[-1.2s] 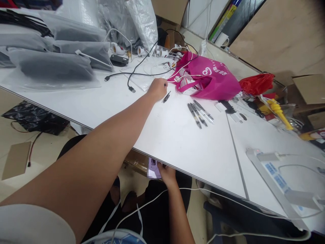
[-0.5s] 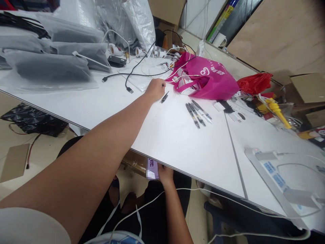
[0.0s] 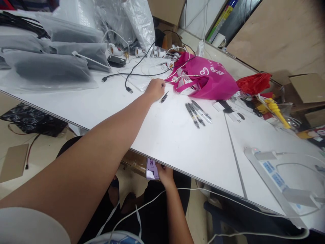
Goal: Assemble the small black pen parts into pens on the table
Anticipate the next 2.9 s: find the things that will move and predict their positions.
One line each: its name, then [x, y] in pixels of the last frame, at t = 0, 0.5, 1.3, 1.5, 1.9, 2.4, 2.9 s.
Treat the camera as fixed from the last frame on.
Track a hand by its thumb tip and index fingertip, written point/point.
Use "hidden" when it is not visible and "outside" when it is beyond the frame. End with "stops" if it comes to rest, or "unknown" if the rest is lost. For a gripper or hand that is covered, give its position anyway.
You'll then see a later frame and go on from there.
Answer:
small black pen part: [163, 85] [163, 85] [162, 85] [162, 86] [161, 86] [152, 89] [149, 92]
left hand: [162, 87]/[166, 89] [162, 87]/[165, 90] [162, 87]/[165, 88] [162, 87]/[165, 88] [161, 87]/[164, 88] [154, 91]/[157, 91] [153, 92]/[155, 93]
right hand: [156, 161]/[156, 158] [156, 165]/[154, 162] [158, 161]/[155, 158] [160, 161]/[155, 159] [157, 161]/[153, 158] [154, 162]/[152, 153] [155, 164]/[161, 151]

